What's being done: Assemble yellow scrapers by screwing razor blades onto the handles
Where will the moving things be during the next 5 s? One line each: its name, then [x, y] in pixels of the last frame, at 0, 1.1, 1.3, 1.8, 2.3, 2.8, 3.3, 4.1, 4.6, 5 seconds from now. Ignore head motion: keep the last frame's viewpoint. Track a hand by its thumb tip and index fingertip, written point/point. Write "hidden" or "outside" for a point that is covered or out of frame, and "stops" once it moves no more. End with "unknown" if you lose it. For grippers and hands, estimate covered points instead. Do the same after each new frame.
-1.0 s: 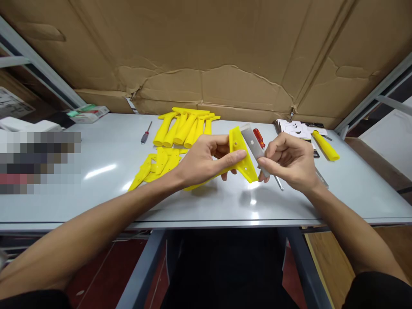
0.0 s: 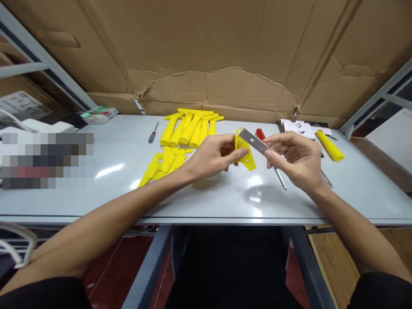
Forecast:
yellow scraper handle: [239, 149] [226, 167] [224, 168] [239, 154] [250, 176] [242, 170] [242, 166] [239, 160] [217, 172] [218, 173]
steel razor blade: [257, 143] [255, 142] [252, 143] [264, 172] [270, 167] [268, 169] [267, 170] [259, 165] [263, 143] [254, 148]
left hand: [252, 152]/[245, 156] [248, 146]/[242, 136] [251, 148]/[242, 134] [257, 165]/[247, 142] [264, 190]/[262, 160] [254, 187]/[257, 155] [254, 180]/[254, 154] [253, 175]/[249, 148] [250, 162]/[243, 141] [251, 165]/[244, 149]
right hand: [263, 156]/[264, 143] [286, 140]/[278, 134] [276, 146]/[278, 142] [270, 157]/[271, 167] [275, 156]/[279, 165] [288, 161]/[293, 170] [287, 169]/[295, 179] [272, 169]/[268, 165] [265, 159]/[267, 150] [256, 166]/[255, 150]

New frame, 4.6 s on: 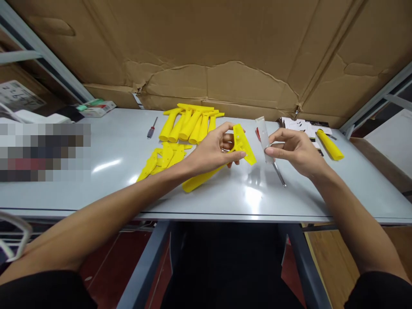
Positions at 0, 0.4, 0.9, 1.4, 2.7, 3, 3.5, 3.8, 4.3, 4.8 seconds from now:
yellow scraper handle: [218, 168] [219, 169] [221, 177] [221, 179] [217, 172] [213, 163] [178, 122] [188, 135] [209, 161] [212, 170]
steel razor blade: [265, 140] [255, 144] [263, 160] [253, 158] [248, 145] [244, 137] [195, 85] [211, 98] [238, 138] [244, 149]
yellow clamp plate: hidden hidden hidden hidden hidden hidden [155, 185] [179, 188] [285, 139] [261, 140]
left hand: [251, 159]/[244, 137] [252, 161]/[245, 146] [255, 177]/[249, 157] [263, 171]/[254, 160] [252, 152]/[245, 147] [253, 145]/[242, 140] [205, 88]/[197, 94] [222, 101]/[208, 106] [246, 143]/[236, 140] [253, 154]/[247, 149]
right hand: [266, 156]/[268, 147] [257, 163]/[256, 147] [266, 152]/[264, 156] [261, 159]/[251, 157] [249, 163]/[253, 167] [254, 150]/[253, 162] [194, 188]/[183, 185] [189, 187]/[186, 188] [269, 151]/[262, 147] [262, 146]/[257, 124]

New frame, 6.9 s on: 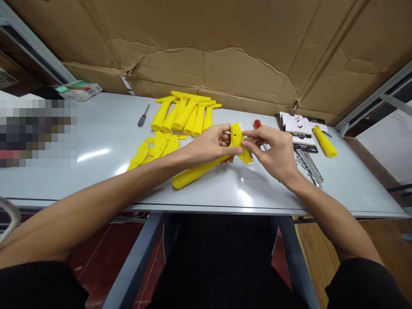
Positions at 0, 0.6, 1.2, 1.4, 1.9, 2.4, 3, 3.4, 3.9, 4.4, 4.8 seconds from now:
yellow scraper handle: [209, 166] [215, 159] [229, 150] [233, 145] [234, 149] [233, 155] [235, 157] [234, 156] [233, 153] [235, 152] [235, 150]
steel razor blade: [246, 141] [251, 139] [254, 146] [252, 143] [251, 148] [256, 153] [259, 157] [258, 154] [255, 151] stops
yellow clamp plate: [239, 142] [244, 140] [248, 147] [246, 144] [245, 148] [250, 153] [253, 156] [251, 155] [248, 151] stops
small screw: hidden hidden hidden hidden [278, 139] [260, 138] [257, 148] [253, 147] [247, 144] stops
left hand: [246, 156]/[243, 143] [258, 155]/[241, 148] [248, 154]/[238, 160] [246, 152]/[236, 157] [245, 154]/[239, 161] [250, 159]/[245, 149] [252, 164]/[242, 153] [253, 163]/[241, 151] [251, 160]/[239, 150] [250, 158]/[238, 153] [253, 158]/[245, 143]
right hand: [243, 142]/[241, 138] [243, 147]/[248, 139] [301, 161]/[301, 157] [297, 164]/[299, 161] [279, 145]/[281, 141] [262, 140]/[258, 138] [255, 145]/[249, 146] [255, 142]/[253, 150] [251, 148]/[250, 148] [252, 150]/[253, 150] [263, 141]/[261, 142]

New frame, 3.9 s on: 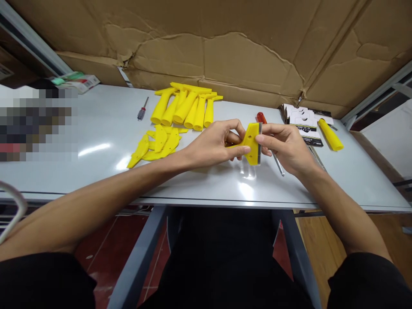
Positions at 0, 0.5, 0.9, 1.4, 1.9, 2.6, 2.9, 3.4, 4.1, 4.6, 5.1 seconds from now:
yellow scraper handle: [236, 146] [238, 145] [238, 143] [237, 147] [237, 147] [238, 148] [237, 148] [237, 149] [237, 149] [238, 155] [238, 154]
steel razor blade: [259, 143] [259, 144] [259, 141] [258, 147] [258, 147] [259, 148] [258, 148] [258, 149] [258, 150] stops
yellow clamp plate: [252, 143] [251, 144] [252, 141] [251, 147] [252, 147] [252, 148] [251, 149] [251, 149] stops
stack of steel blades: [315, 157] [315, 157] [315, 156] [315, 156] [319, 157] [325, 159] [327, 162] [326, 160] [322, 156] stops
small screw: [250, 136] [250, 138] [251, 136] [251, 142] [251, 142] [252, 143] stops
left hand: [255, 152]/[242, 143] [254, 151]/[242, 145] [257, 151]/[248, 135] [251, 154]/[247, 142] [251, 154]/[247, 142] [251, 155]/[248, 143] [250, 155]/[247, 143] [250, 154]/[247, 143] stops
right hand: [256, 140]/[254, 140] [257, 142]/[257, 142] [268, 133]/[265, 134] [315, 162]/[314, 159] unknown

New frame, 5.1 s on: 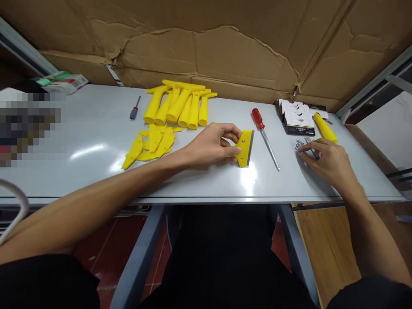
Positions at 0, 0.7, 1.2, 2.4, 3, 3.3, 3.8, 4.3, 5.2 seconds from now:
yellow scraper handle: [232, 151] [232, 155] [228, 157] [228, 158] [229, 158] [229, 157] [229, 159] [200, 135] [199, 135]
red-handled screwdriver: [265, 138] [265, 138] [265, 138] [265, 138] [265, 138] [265, 138] [264, 140] [293, 102] [290, 102]
small screw: hidden [292, 139] [241, 142] [242, 142] [242, 143] [243, 142] [245, 146] [244, 148] [242, 151]
left hand: [244, 153]/[242, 142] [243, 154]/[241, 143] [242, 154]/[242, 145] [242, 154]/[242, 145] [242, 155]/[242, 145] [246, 156]/[241, 144] [249, 149]/[241, 148] [235, 154]/[239, 156] [233, 152]/[231, 156]
right hand: [300, 152]/[300, 151] [296, 140]/[294, 141] [243, 141]/[241, 143] [247, 144]/[243, 143] [247, 142]/[244, 141] [272, 124]/[270, 124] [253, 124]/[254, 106] [311, 69]/[318, 64] [300, 81]/[319, 58]

